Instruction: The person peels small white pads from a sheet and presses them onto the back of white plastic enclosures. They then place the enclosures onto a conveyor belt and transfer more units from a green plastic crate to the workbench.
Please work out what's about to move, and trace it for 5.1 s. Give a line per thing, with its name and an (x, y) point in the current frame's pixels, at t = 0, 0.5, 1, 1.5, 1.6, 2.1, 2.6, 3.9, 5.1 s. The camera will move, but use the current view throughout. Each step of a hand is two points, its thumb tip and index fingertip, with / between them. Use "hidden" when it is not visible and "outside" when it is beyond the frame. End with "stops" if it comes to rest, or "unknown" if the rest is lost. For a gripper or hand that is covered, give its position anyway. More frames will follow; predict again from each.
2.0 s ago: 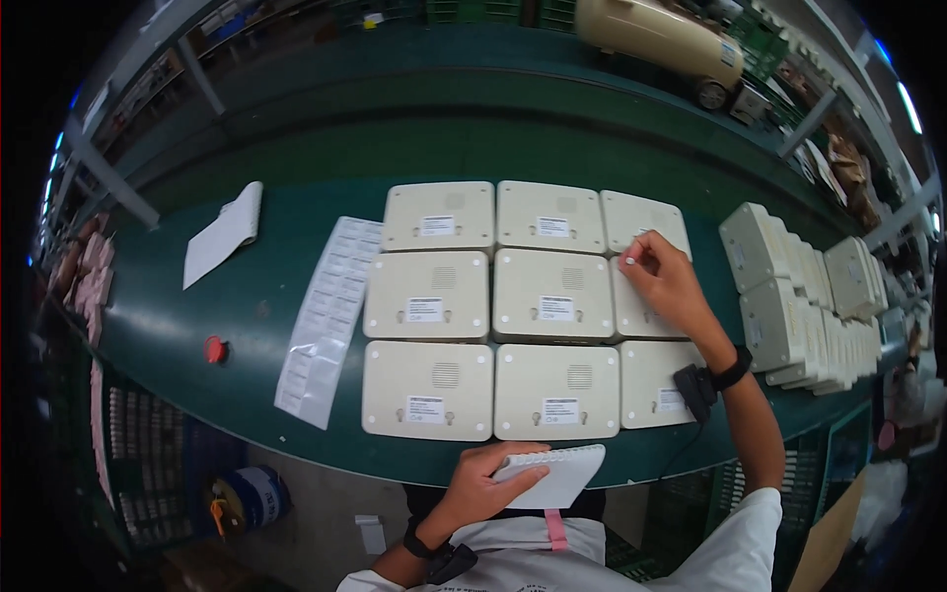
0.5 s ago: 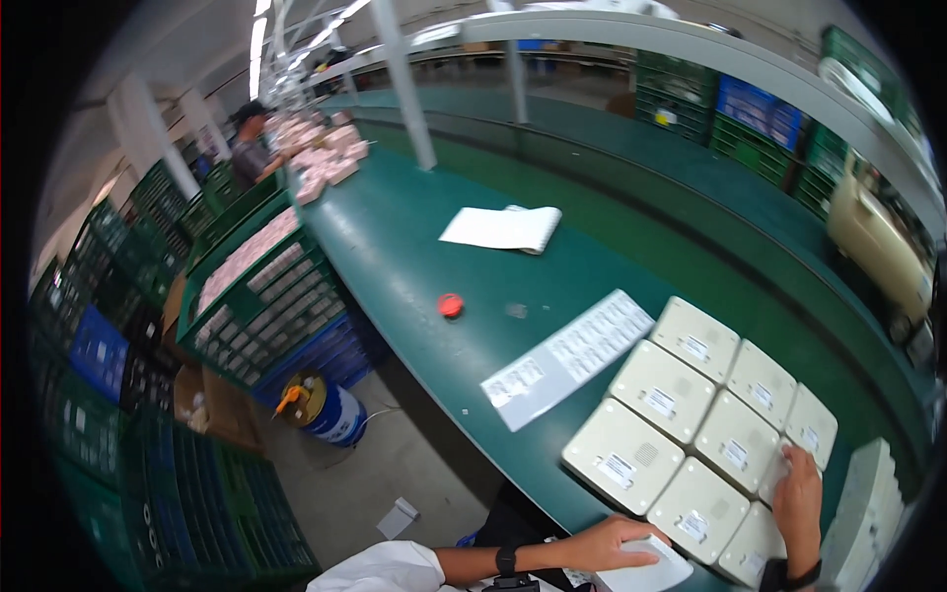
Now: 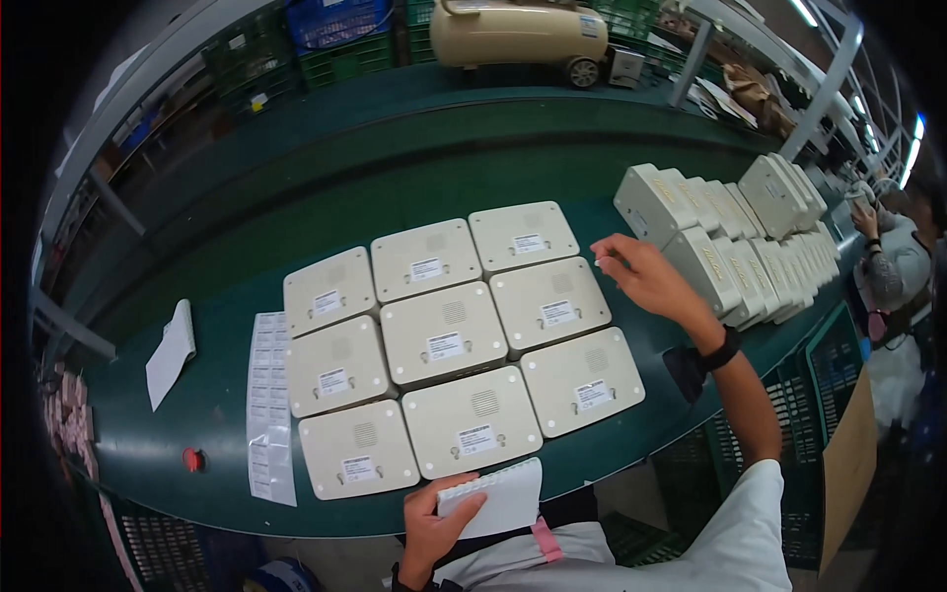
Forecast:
left hand: (483, 499)/(472, 479) (481, 501)/(468, 482) (480, 501)/(471, 482) (472, 506)/(461, 488) (479, 509)/(470, 492) (487, 511)/(479, 493) (498, 516)/(496, 488) (475, 504)/(468, 483) (477, 501)/(470, 476)
right hand: (604, 259)/(600, 257) (586, 260)/(587, 261) (582, 260)/(593, 261) (583, 298)/(584, 293) (554, 413)/(551, 401) (525, 493)/(521, 481) (525, 489)/(522, 483) (620, 308)/(628, 297) (625, 328)/(616, 311)

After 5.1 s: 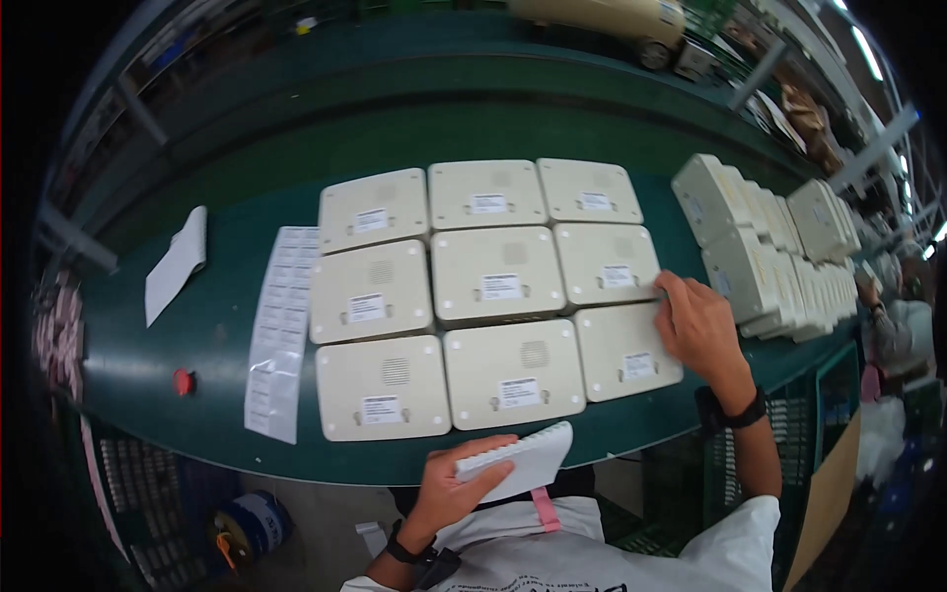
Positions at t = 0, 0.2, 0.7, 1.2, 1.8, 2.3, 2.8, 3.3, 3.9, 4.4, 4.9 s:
folded white sheet of adhesive pads: (519, 462) (520, 467) (495, 473) (428, 471) (437, 474) (436, 474) (406, 478) (427, 489) (400, 480) (386, 477) (388, 476)
left hand: (496, 461)/(491, 433) (509, 474)/(511, 443) (483, 478)/(486, 447) (415, 474)/(413, 444) (428, 480)/(428, 452) (426, 479)/(426, 451) (399, 483)/(394, 452) (423, 491)/(415, 458) (402, 482)/(394, 450) (377, 478)/(374, 449) (380, 484)/(380, 455)
right hand: (670, 305)/(665, 285) (659, 300)/(655, 281) (659, 277)/(666, 261) (522, 258)/(527, 258) (450, 209)/(454, 212) (463, 224)/(448, 213) (432, 463)/(410, 429) (460, 475)/(447, 455) (447, 447)/(430, 445) (335, 229)/(338, 218) (343, 232)/(347, 225)

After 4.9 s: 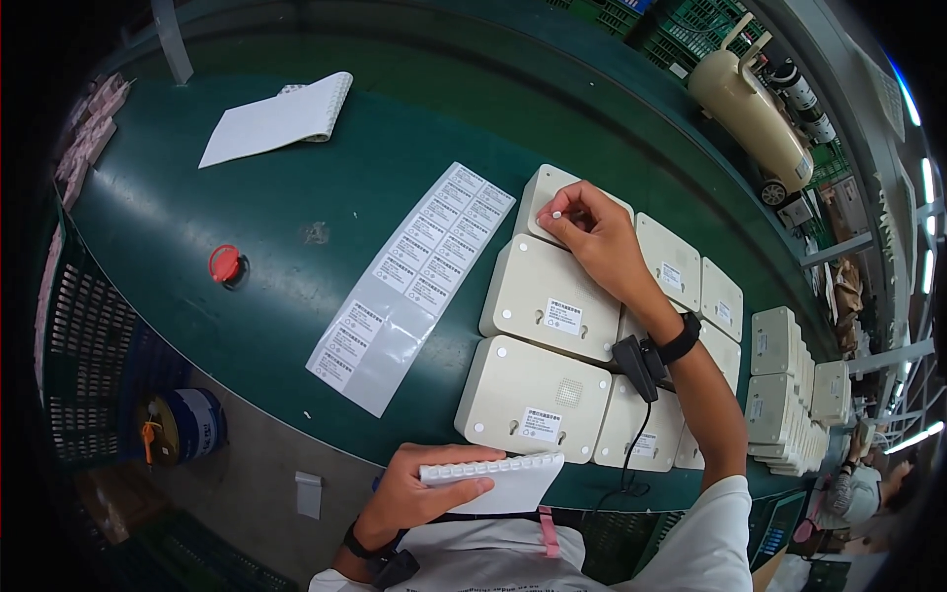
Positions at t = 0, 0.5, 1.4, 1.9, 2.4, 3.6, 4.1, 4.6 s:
small round white pad: (556, 215) (549, 224) hidden hidden hidden (551, 174) stops
right hand: (547, 221)/(555, 217) (551, 229)/(551, 218) (559, 171)/(556, 167) (555, 172)/(556, 168) (561, 179)/(557, 168) (549, 488)/(537, 463) (560, 476)/(560, 456) (559, 473)/(575, 467)

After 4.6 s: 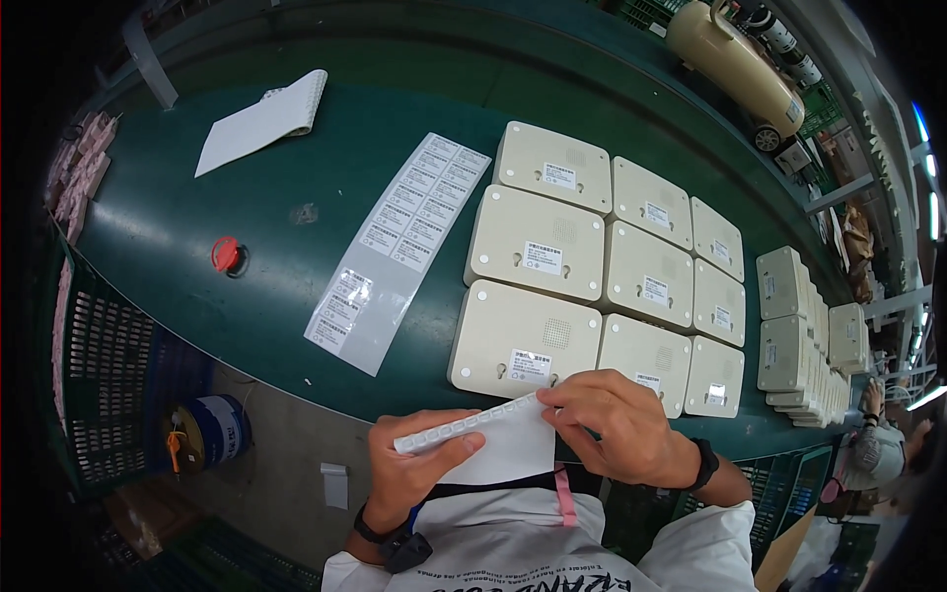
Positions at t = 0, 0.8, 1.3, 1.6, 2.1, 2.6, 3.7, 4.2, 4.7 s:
folded white sheet of adhesive pads: (488, 443) (519, 462) (506, 463) (524, 443) (526, 443) hidden (528, 442) stops
small round white pad: hidden hidden hidden hidden (615, 193) hidden (604, 154) stops
left hand: (477, 439)/(472, 413) (488, 449)/(475, 425) (517, 443)/(508, 426) (499, 431)/(491, 415) (498, 433)/(493, 415) unknown
right hand: (555, 418)/(566, 407) (552, 444)/(573, 411) (524, 447)/(529, 447) (613, 249)/(626, 239) (607, 201)/(616, 197) (622, 226)/(614, 213) (612, 158)/(609, 156) stops

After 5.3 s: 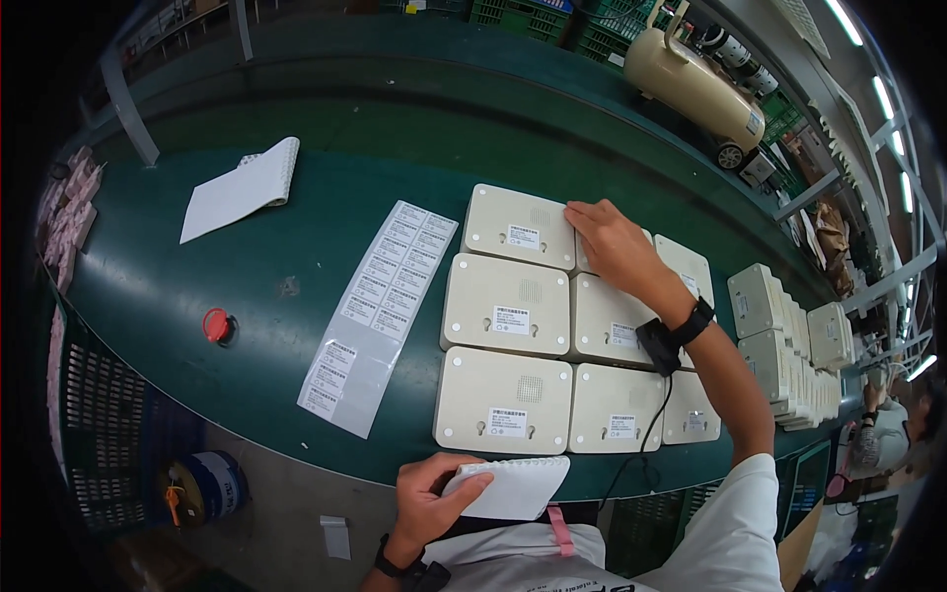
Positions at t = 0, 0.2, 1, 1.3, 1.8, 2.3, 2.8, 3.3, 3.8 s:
folded white sheet of adhesive pads: (513, 487) (507, 491) (521, 500) (521, 499) (524, 497) (535, 486) stops
small round white pad: hidden hidden hidden hidden hidden (597, 246) (580, 206) (580, 213) hidden
left hand: (484, 481)/(477, 467) (478, 481)/(469, 465) (516, 491)/(511, 471) (518, 489)/(513, 469) (521, 483)/(515, 467) (503, 474)/(498, 460) (506, 477)/(503, 460) stops
right hand: (585, 234)/(572, 213) (563, 343)/(545, 313) (544, 480)/(550, 472) (546, 475)/(554, 468) (549, 486)/(556, 476) (599, 257)/(604, 249) (580, 214)/(585, 207) (587, 216)/(586, 208) (583, 225)/(577, 216)

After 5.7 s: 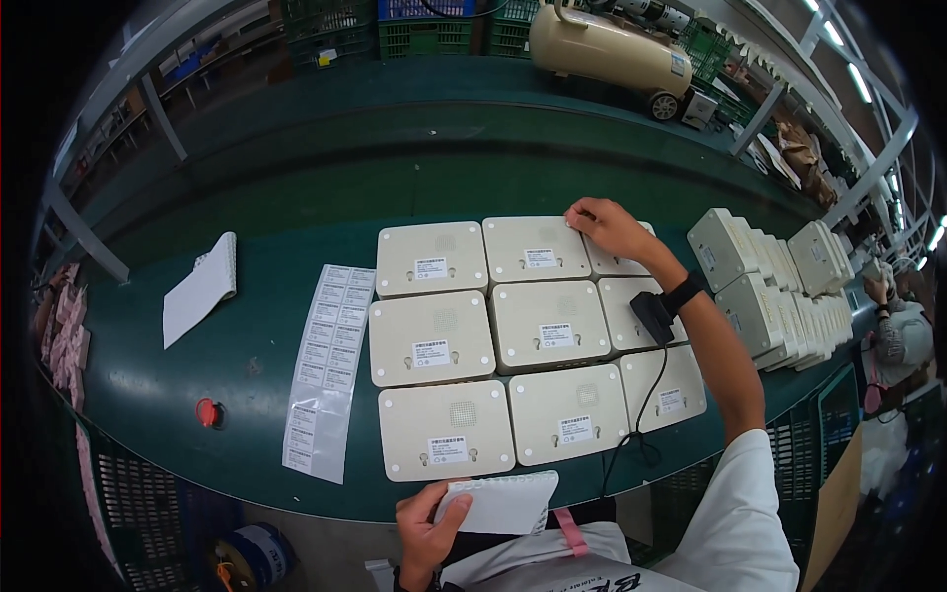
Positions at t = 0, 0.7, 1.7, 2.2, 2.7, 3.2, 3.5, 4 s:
small round white pad: hidden hidden hidden hidden hidden (538, 484) (566, 378) (589, 252)
left hand: (466, 498)/(460, 481) (464, 498)/(459, 483) (462, 496)/(458, 481) (455, 503)/(449, 489) (491, 501)/(481, 489) (495, 501)/(485, 490) (494, 495)/(484, 487) (479, 493)/(473, 484)
right hand: (577, 217)/(576, 219) (572, 222)/(574, 222) (568, 218)/(568, 215) (554, 281)/(546, 276) (537, 486)/(529, 481) (540, 488)/(554, 480) (556, 479)/(567, 484) (586, 259)/(596, 254)

